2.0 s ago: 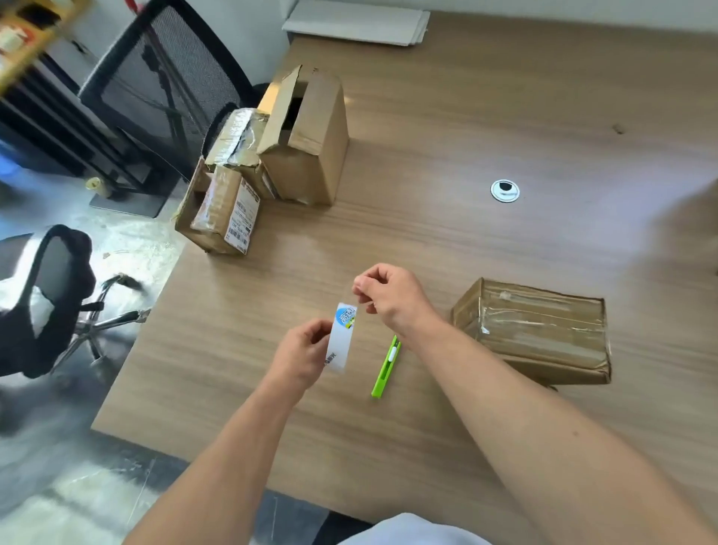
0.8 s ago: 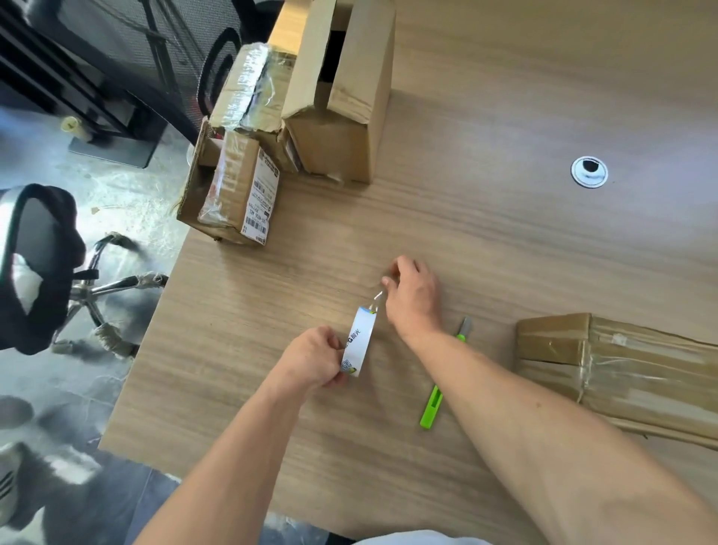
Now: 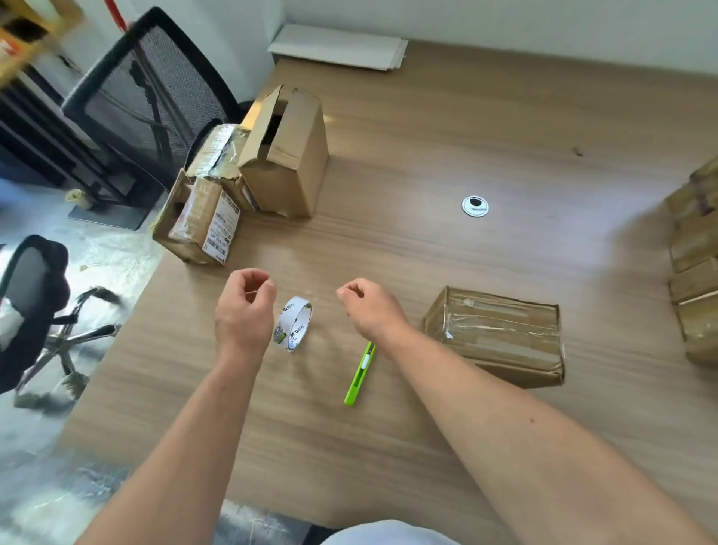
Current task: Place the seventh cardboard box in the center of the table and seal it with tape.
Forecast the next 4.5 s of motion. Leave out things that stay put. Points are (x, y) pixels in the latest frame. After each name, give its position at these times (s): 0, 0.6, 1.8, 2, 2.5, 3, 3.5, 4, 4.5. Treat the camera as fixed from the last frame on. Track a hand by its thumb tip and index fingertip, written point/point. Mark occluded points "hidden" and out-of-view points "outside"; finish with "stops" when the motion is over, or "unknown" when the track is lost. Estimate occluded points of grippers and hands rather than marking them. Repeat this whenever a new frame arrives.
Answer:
medium taped cardboard box: (498, 335) (498, 335) (494, 340) (492, 338) (489, 339) (489, 338) (487, 338) (490, 339) (483, 337)
left hand: (268, 283)/(270, 280) (461, 301)/(456, 315) (463, 303)/(453, 326) (493, 317)/(444, 319) (443, 304)/(438, 332) (481, 313)/(445, 322) (450, 304)/(440, 329) (490, 314)/(448, 324) (444, 310)/(448, 331)
right hand: (340, 289)/(338, 299) (544, 290)/(540, 286) (534, 310)/(551, 298) (505, 314)/(552, 300) (534, 314)/(548, 297) (507, 315)/(542, 303) (534, 316)/(543, 300) (503, 320)/(527, 314) (527, 316)/(520, 310)

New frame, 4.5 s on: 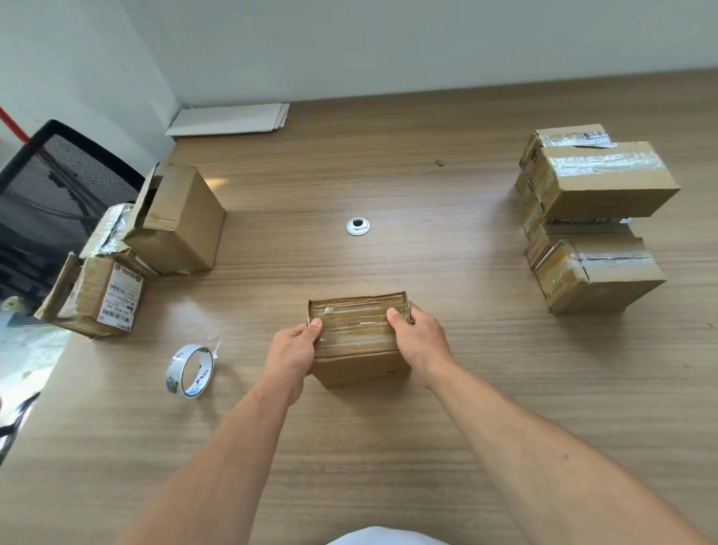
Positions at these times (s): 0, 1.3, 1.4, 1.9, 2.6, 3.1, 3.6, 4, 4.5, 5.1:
medium taped cardboard box: (359, 337) (360, 337) (360, 337) (365, 322) (350, 343) stops
left hand: (318, 322)/(328, 340) (327, 322)/(336, 331) (325, 321)/(335, 335) (311, 324)/(328, 328) (327, 314)/(329, 326) (328, 323)/(326, 331) (309, 334)/(323, 340) (334, 323)/(334, 336) (322, 322)/(323, 340) (307, 328)/(320, 336)
right hand: (387, 309)/(395, 306) (388, 310)/(396, 303) (391, 311)/(397, 303) (422, 302)/(400, 310) (366, 314)/(384, 288) (350, 320)/(372, 302) (366, 321)/(380, 296) (348, 315)/(369, 301) (361, 314)/(380, 294) (370, 317)/(376, 295)

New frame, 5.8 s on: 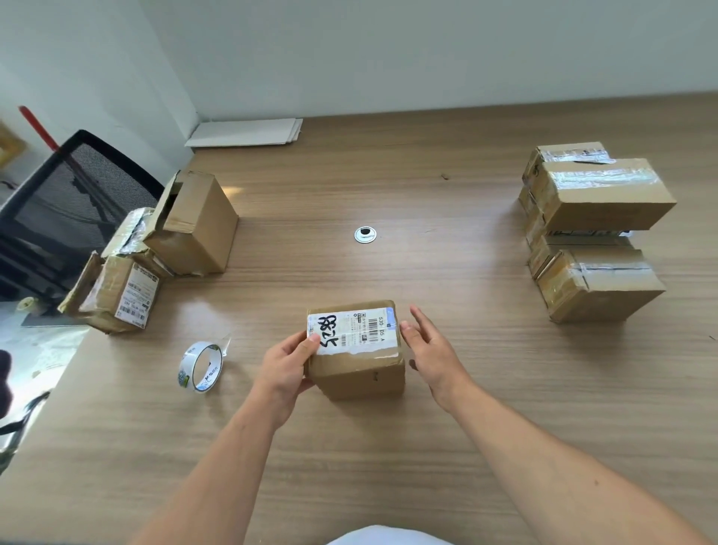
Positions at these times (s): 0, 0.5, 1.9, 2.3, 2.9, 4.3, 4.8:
left hand: (318, 335)/(330, 334) (307, 348)/(325, 344) (314, 329)/(328, 340) (313, 328)/(325, 341) (310, 352)/(329, 335) (330, 328)/(323, 336) (318, 333)/(326, 337)
right hand: (401, 324)/(407, 305) (416, 320)/(397, 331) (393, 324)/(386, 332) (393, 316)/(381, 324) (402, 346)/(387, 331) (368, 328)/(389, 335) (390, 328)/(384, 349)

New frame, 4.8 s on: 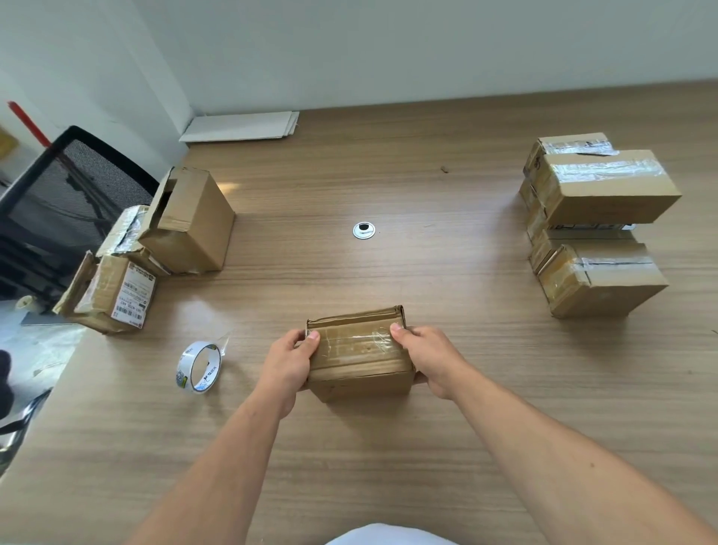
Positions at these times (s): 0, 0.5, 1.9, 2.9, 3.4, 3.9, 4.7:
medium taped cardboard box: (359, 353) (355, 347) (353, 343) (359, 345) (366, 364) (371, 364) (420, 311)
left hand: (316, 332)/(325, 336) (301, 337)/(321, 345) (322, 338)/(333, 342) (299, 350)/(318, 348) (303, 357)/(327, 364) (290, 355)/(320, 358) (382, 310)/(405, 312)
right hand: (389, 326)/(384, 348) (404, 321)/(401, 334) (372, 318)/(383, 342) (396, 328)/(389, 333) (380, 328)/(379, 342) (406, 348)/(390, 353) (492, 303)/(477, 304)

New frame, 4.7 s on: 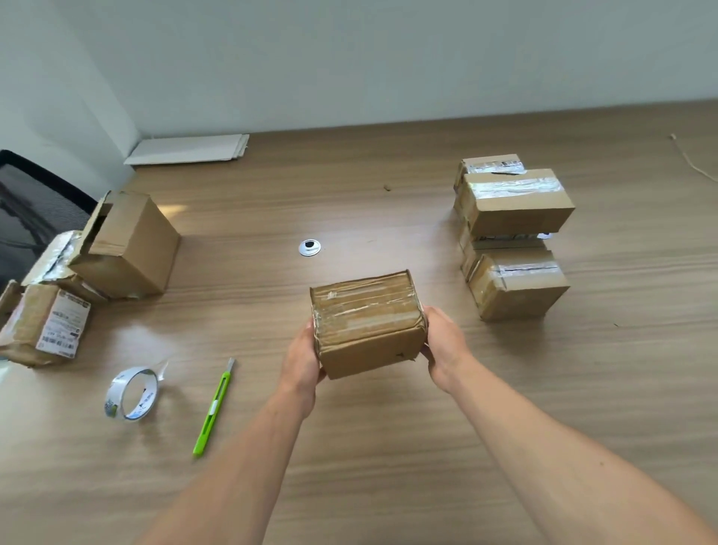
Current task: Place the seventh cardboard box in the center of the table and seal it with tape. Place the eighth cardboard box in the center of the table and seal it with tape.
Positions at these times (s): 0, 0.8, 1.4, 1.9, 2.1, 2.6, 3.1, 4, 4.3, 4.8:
medium taped cardboard box: (368, 323) (525, 247) (541, 237) (523, 238) stops
left hand: (316, 323)/(339, 324) (472, 234)/(488, 233) (483, 232)/(484, 236) (433, 294)/(428, 294) (379, 319)/(381, 318) (175, 407)/(198, 395) (75, 430)/(106, 411) outside/(8, 365) outside/(16, 344) (5, 355)/(33, 349)
right hand: (418, 310)/(403, 312) (582, 242)/(561, 241) (607, 247)/(585, 247) (517, 315)/(515, 325) (445, 325)/(439, 328) (270, 374)/(267, 373) (218, 361)/(207, 377) (76, 332)/(69, 347) (59, 323)/(76, 323) (60, 335)/(76, 332)

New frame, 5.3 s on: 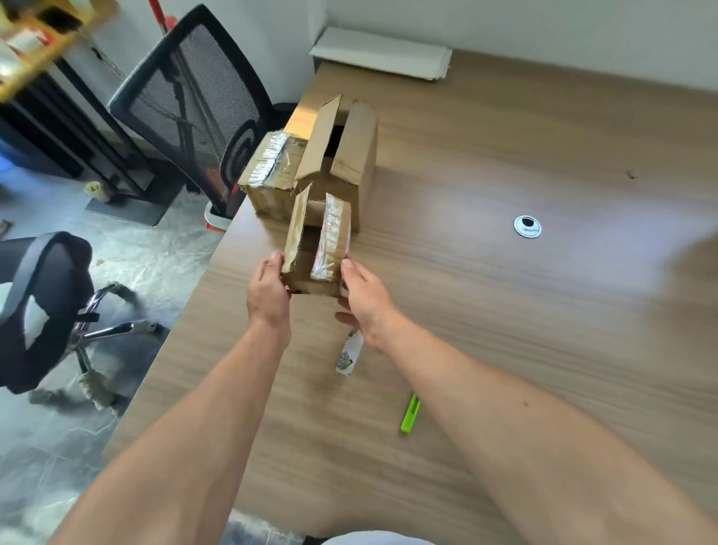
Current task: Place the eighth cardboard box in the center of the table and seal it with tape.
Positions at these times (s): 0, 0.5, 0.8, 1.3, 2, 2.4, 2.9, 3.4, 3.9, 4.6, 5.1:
roll of clear tape: (350, 352) (350, 352) (350, 352) (350, 352) (350, 352) (350, 352) (357, 343) (353, 324) (347, 317) (473, 327) (566, 383)
small narrow cardboard box: (316, 245) (473, 271) (525, 340) (542, 377) (547, 389) (553, 393) stops
left hand: (278, 256)/(294, 256) (434, 276)/(443, 284) (509, 349)/(488, 335) (567, 411)/(469, 333) (508, 366)/(498, 369) (486, 333)/(487, 339) (360, 319)/(356, 335) (355, 312)/(352, 330) (345, 305)/(344, 324) (478, 310)/(452, 328) (586, 367)/(552, 367)
right hand: (341, 262)/(339, 254) (496, 291)/(487, 277) (552, 349)/(539, 335) (560, 374)/(554, 353) (577, 371)/(572, 351) (572, 324)/(561, 306) (412, 342)/(405, 351) (367, 318)/(358, 332) (359, 307)/(363, 307) (522, 299)/(509, 320) (602, 373)/(605, 399)

